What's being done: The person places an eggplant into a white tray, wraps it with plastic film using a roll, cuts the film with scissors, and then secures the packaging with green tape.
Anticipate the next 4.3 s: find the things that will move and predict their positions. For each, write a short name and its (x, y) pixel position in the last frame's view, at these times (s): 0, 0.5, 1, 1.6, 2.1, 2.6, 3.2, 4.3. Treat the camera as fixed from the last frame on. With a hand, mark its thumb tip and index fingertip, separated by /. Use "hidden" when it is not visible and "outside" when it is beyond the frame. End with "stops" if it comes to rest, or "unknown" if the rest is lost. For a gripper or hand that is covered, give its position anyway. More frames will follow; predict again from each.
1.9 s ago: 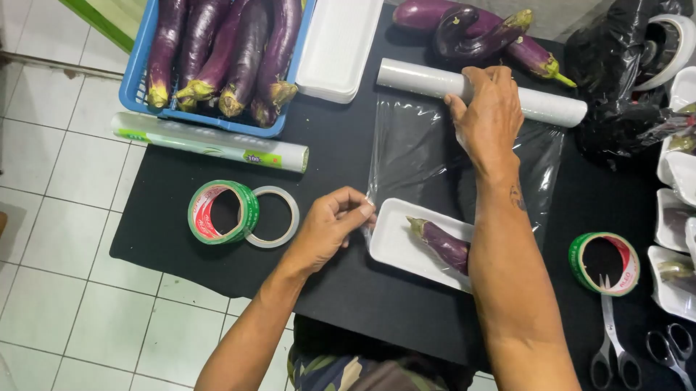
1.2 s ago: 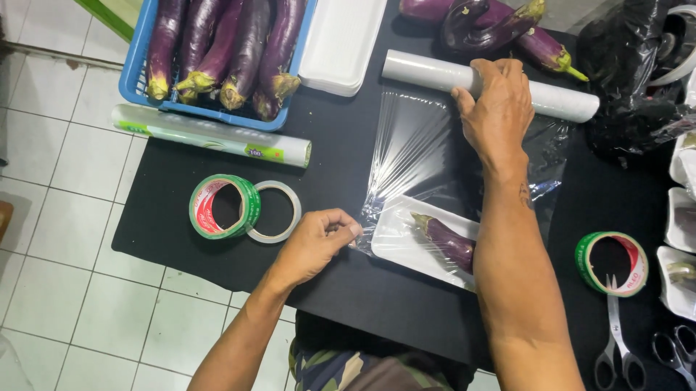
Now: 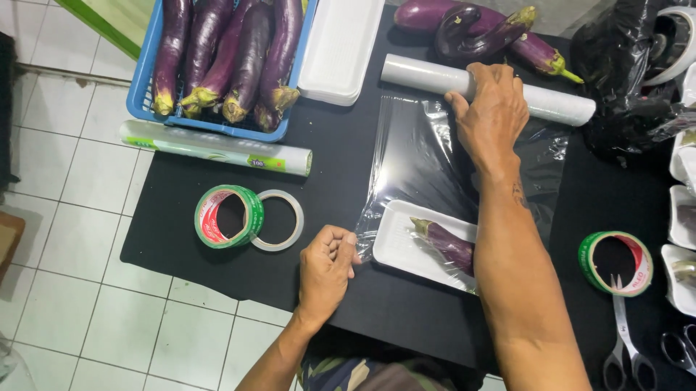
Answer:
left hand: (352, 236)/(354, 247) (348, 200)/(346, 191) (392, 136)/(394, 142) (368, 147)/(373, 158) (354, 201)/(353, 212) (357, 228)/(358, 237) (362, 241)/(361, 249) (352, 250)/(352, 249)
right hand: (451, 94)/(468, 72) (449, 93)/(469, 71) (450, 94)/(469, 72) (449, 94)/(468, 73) (449, 96)/(468, 71) (450, 94)/(468, 72) (448, 95)/(468, 70) (592, 241)/(590, 237)

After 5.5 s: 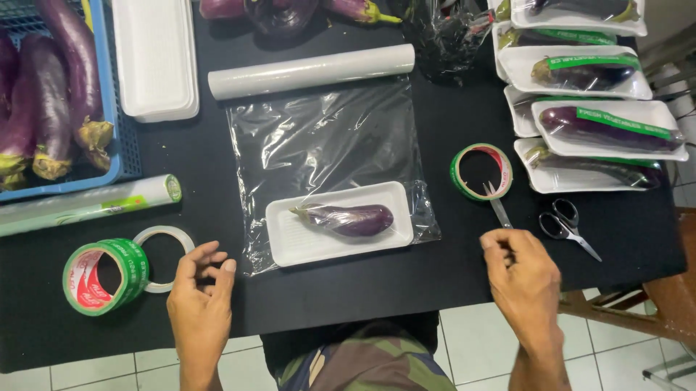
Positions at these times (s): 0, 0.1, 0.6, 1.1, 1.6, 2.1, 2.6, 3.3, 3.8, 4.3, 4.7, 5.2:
roll of clear plastic film: (311, 72) (311, 72) (311, 72) (312, 66) (310, 55) (310, 65) (313, 85) (311, 72) stops
large black-handled scissors: (502, 217) (510, 235) (519, 250) (507, 158) (477, 125) (461, 138) (462, 136) (461, 138) (461, 137) (467, 133) (483, 132) (493, 105)
left hand: (227, 264)/(217, 246) (236, 249)/(232, 231) (389, 106)/(419, 106) (368, 54)/(384, 35) (367, 57)/(383, 20) (361, 61)/(381, 40) (412, 85)/(424, 95) (377, 75)/(377, 52) (373, 68)/(377, 33) (408, 97)/(424, 113) (422, 101)/(413, 108) (426, 111)/(419, 116)
right hand: (494, 245)/(484, 246) (519, 256)/(530, 240) (531, 289)/(532, 254) (525, 186)/(528, 155) (500, 154)/(498, 116) (486, 158)/(475, 125) (489, 156)/(477, 123) (485, 159)/(473, 128) (487, 158)/(475, 126) (493, 157)/(482, 121) (511, 155)/(498, 119) (516, 126)/(497, 117)

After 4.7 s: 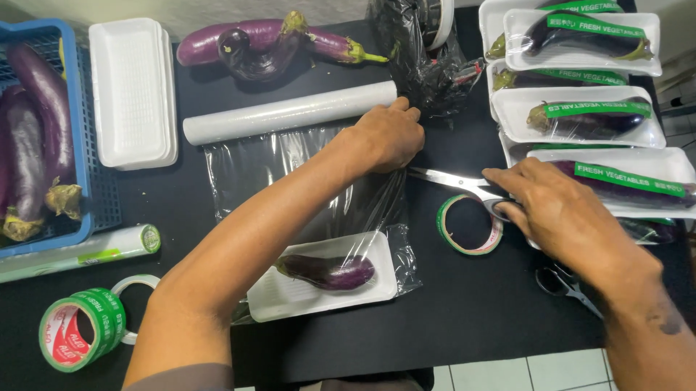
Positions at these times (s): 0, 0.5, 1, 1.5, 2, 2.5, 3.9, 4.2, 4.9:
sheet of clear plastic film: (321, 219) (320, 219) (322, 218) (320, 217) (320, 217) (322, 218) (307, 222) stops
large black-handled scissors: (472, 186) (482, 160) (461, 175) (440, 174) (433, 175) (422, 174) (399, 178) (399, 177) (378, 179)
left hand: (411, 144)/(403, 149) (415, 156)/(409, 158) (408, 168)/(406, 174) (405, 165)/(408, 171) (409, 167)/(411, 171) (405, 170)/(409, 173) (349, 159)/(383, 157) (345, 159)/(383, 157) (355, 159)/(387, 157)
right hand: (502, 212)/(488, 173) (505, 185)/(488, 169) (476, 192)/(470, 183) (454, 190)/(444, 181) (451, 192)/(438, 181) (440, 191)/(423, 178) (418, 196)/(402, 190) (415, 193)/(401, 188) (390, 195)/(377, 190)

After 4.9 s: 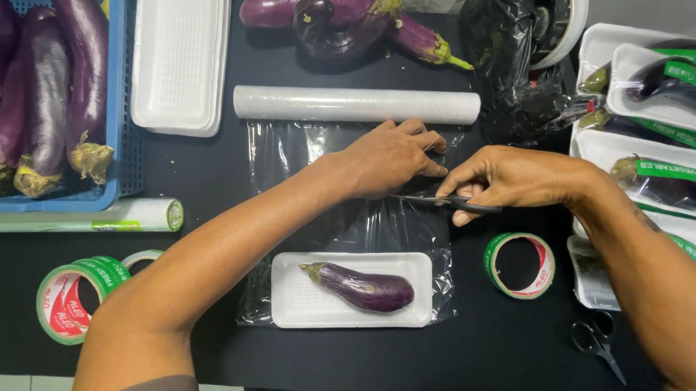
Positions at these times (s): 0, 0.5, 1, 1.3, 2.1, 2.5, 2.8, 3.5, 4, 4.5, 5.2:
sheet of clear plastic film: (350, 232) (353, 233) (354, 232) (355, 232) (352, 237) (353, 237) (352, 238) (352, 237) (351, 252) stops
large black-handled scissors: (440, 201) (417, 199) (396, 198) (384, 199) (347, 197) (324, 199) (313, 197) (295, 199) (293, 195) (523, 345) (513, 330)
left hand: (414, 172)/(448, 176) (359, 163)/(398, 157) (369, 159)/(395, 158) (364, 163)/(395, 157) (316, 162)/(342, 155) (322, 147)/(349, 148) (321, 140)/(348, 141) (330, 138)/(359, 140) (338, 126)/(359, 125) (295, 105)/(317, 82) (289, 105)/(300, 95)
right hand: (454, 223)/(434, 211) (434, 225)/(420, 217) (412, 227)/(399, 210) (395, 225)/(385, 209) (357, 226)/(351, 209) (332, 227)/(329, 210) (319, 224)/(316, 207) (298, 226)/(306, 214) (288, 223)/(292, 206) (519, 384)/(532, 354) (467, 212)/(468, 204)

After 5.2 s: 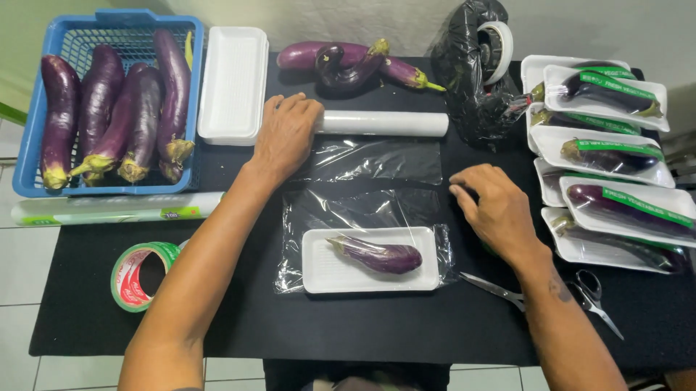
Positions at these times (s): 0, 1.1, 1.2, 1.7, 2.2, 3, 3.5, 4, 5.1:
roll of clear plastic film: (359, 123) (369, 102) stops
sheet of clear plastic film: (365, 237) (365, 237) (365, 237) (365, 237) (365, 237) (368, 232) (376, 242) (371, 325) (373, 283)
large black-handled scissors: (511, 296) (511, 296) (511, 296) (506, 293) (512, 230) (507, 247) stops
left hand: (309, 124)/(318, 116) (313, 118)/(317, 86) (304, 143)/(302, 124) (210, 345)/(222, 340) unknown
right hand: (454, 189)/(454, 182) (433, 124)/(432, 100) (442, 168)/(437, 160) (497, 297)/(511, 279) (511, 229)/(517, 230) (443, 192)/(444, 192) (478, 234)/(478, 234) outside (446, 199)/(447, 202)

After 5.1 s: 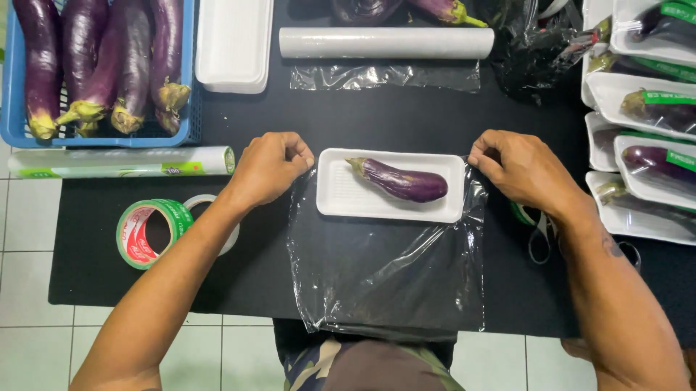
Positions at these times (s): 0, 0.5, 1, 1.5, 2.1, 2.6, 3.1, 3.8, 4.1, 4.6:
sheet of clear plastic film: (387, 248) (388, 215) (391, 222) (388, 219) (385, 213) stops
white foam tray with an eggplant: (390, 186) (393, 155) (390, 154) (390, 154) (390, 152) (394, 160) stops
left hand: (303, 161)/(308, 168) (304, 121)/(305, 127) (305, 128)/(299, 106) (298, 146)/(288, 116) (322, 155)/(313, 158) (321, 162)/(314, 169) (310, 144)/(306, 141) (322, 120)/(323, 114) (332, 128)/(338, 121) (330, 121)/(334, 128)
right hand: (475, 159)/(475, 163) (476, 129)/(477, 134) (339, 113)/(334, 107) (307, 114)/(309, 120) (478, 143)/(477, 147) (477, 159)/(474, 163) (477, 138)/(474, 140) (456, 122)/(457, 123) (449, 134)/(440, 126) (456, 130)/(458, 140)

